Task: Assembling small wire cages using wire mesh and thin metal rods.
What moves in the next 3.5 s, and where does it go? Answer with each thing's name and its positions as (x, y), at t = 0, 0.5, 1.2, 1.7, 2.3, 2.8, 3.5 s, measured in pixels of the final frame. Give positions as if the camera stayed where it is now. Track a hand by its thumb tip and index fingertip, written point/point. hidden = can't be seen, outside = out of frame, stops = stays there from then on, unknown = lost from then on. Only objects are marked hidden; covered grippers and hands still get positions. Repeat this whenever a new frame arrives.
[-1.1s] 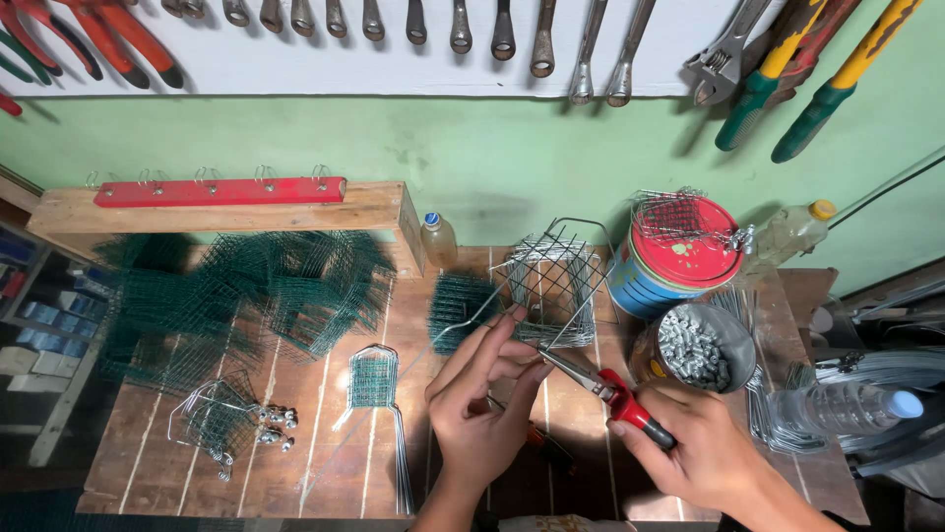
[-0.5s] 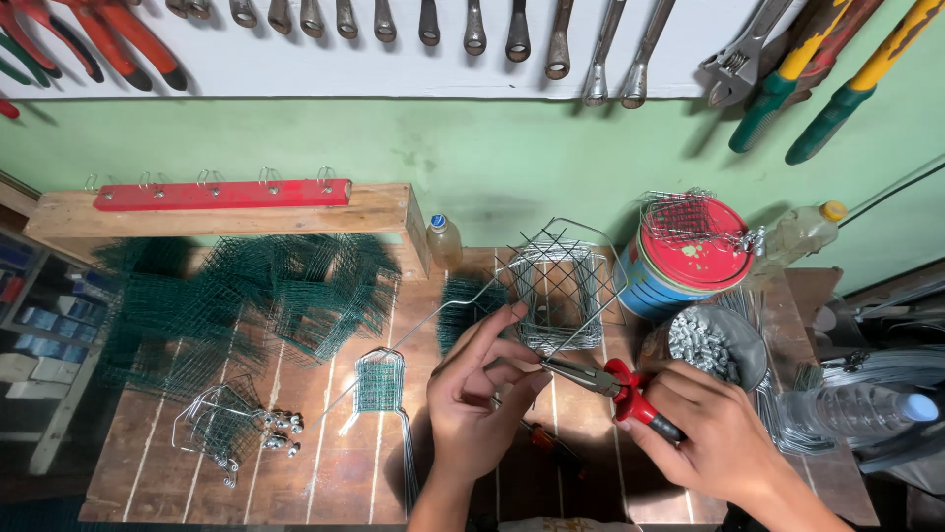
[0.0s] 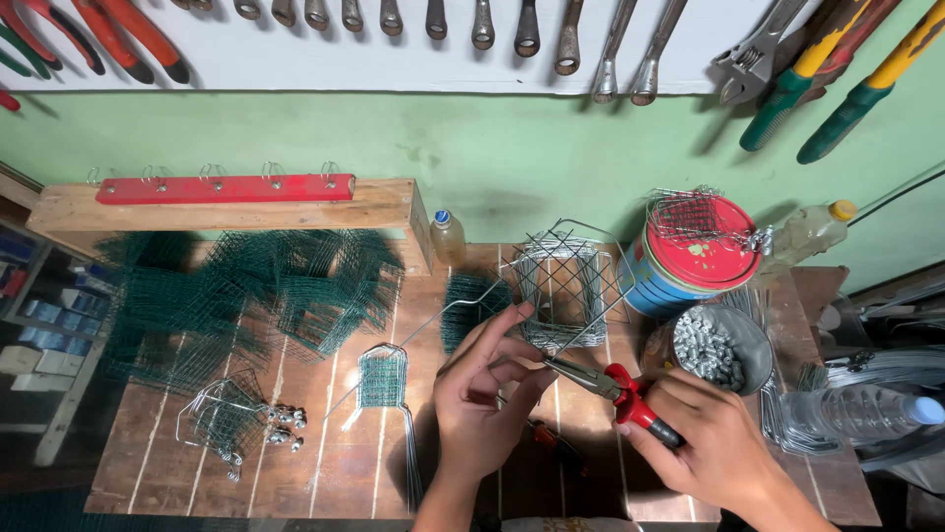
red-handled needle-nose pliers: (622, 393) (617, 394) (698, 287) (662, 299) (626, 358) (622, 362) (632, 369)
wire mesh square with bent rod frame: (567, 285) (566, 279) (578, 299) (552, 325) (518, 318) (507, 322) (510, 342)
left hand: (546, 376)/(517, 305) (553, 365)/(529, 304) (560, 379)/(538, 312) (586, 375)/(583, 327) (550, 344)/(539, 306) (544, 342)/(532, 309) (547, 368)/(528, 319)
right hand: (627, 431)/(645, 414) (620, 428)/(636, 423) (672, 339)/(690, 361) (617, 349)/(659, 368) (626, 387)/(633, 378) (626, 391)/(633, 387) (630, 399)/(640, 387)

